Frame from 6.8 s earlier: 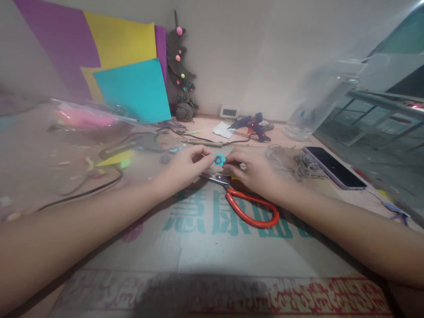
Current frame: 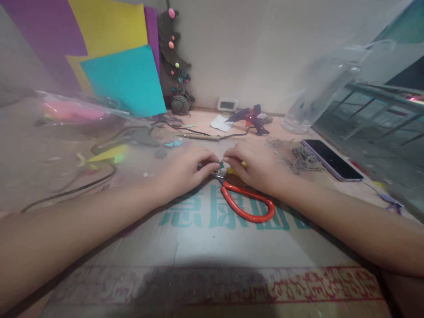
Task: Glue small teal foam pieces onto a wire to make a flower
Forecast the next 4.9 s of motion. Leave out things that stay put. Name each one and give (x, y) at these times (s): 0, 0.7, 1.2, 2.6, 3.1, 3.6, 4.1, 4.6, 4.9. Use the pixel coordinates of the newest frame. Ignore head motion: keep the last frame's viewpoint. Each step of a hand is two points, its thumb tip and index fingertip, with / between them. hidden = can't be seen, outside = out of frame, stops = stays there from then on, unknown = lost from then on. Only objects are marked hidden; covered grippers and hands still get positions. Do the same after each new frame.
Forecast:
small teal foam flower: (222, 164) (220, 161) (219, 158) stops
left hand: (218, 165)/(216, 168) (217, 161)/(215, 165) (216, 156)/(214, 163) stops
right hand: (227, 158)/(225, 160) (227, 157)/(221, 155) (232, 145)/(221, 150) (219, 157)/(222, 159) (220, 157)/(221, 160) (221, 155)/(218, 150) (223, 153)/(218, 151) (220, 154)/(226, 159) (218, 154)/(227, 160)

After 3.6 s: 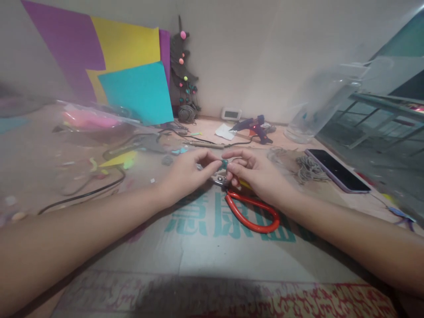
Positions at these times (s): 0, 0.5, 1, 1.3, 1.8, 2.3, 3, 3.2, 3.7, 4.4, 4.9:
left hand: (221, 163)/(218, 168) (221, 164)/(221, 166) (224, 167)/(222, 167) (223, 166)/(220, 168) (222, 163)/(220, 166) (222, 164)/(218, 167) (224, 168)/(220, 167) (224, 164)/(221, 160) (221, 163)/(220, 167) (215, 154)/(218, 158) (222, 164)/(220, 166)
right hand: (226, 164)/(223, 158) (228, 162)/(223, 160) (225, 163)/(230, 168) (224, 163)/(231, 168) (224, 164)/(228, 167) (227, 161)/(227, 164) stops

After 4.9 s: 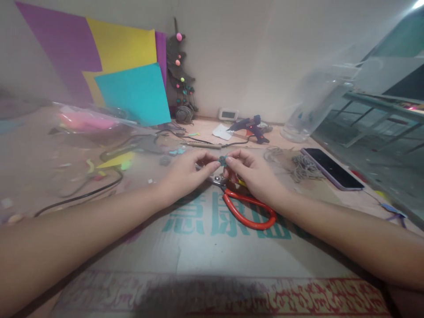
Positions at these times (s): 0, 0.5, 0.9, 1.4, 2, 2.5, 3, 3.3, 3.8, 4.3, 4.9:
right hand: (224, 158)/(226, 163) (223, 164)/(224, 156) (225, 160)/(223, 165) (227, 158)/(225, 166) (238, 154)/(231, 150) (238, 153)/(235, 146) (237, 157)/(236, 148) (236, 158)/(238, 153) (225, 159)/(224, 166) (224, 163)/(224, 167) (226, 163)/(226, 165)

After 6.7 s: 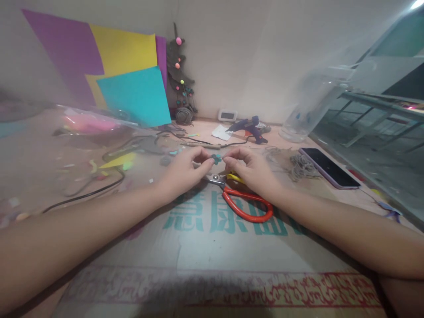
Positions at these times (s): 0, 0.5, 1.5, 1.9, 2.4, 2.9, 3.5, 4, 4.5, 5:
left hand: (214, 160)/(210, 165) (216, 162)/(213, 166) (216, 167)/(212, 171) (217, 165)/(218, 160) (215, 166)/(215, 164) (217, 165)/(218, 165) (208, 154)/(209, 159) (210, 153)/(207, 160) (211, 156)/(208, 165) (214, 156)/(211, 166)

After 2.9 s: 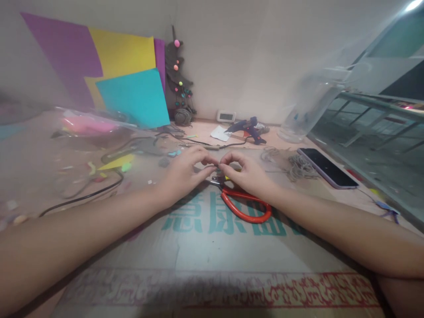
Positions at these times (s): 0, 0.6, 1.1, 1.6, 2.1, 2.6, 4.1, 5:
left hand: (215, 166)/(217, 166) (207, 155)/(207, 159) (209, 154)/(206, 161) (209, 157)/(207, 166) (212, 157)/(210, 167) (213, 165)/(210, 170) stops
right hand: (220, 166)/(223, 169) (219, 164)/(223, 168) (220, 159)/(225, 164) (221, 158)/(225, 164) (221, 158)/(224, 164) (220, 163)/(221, 165) stops

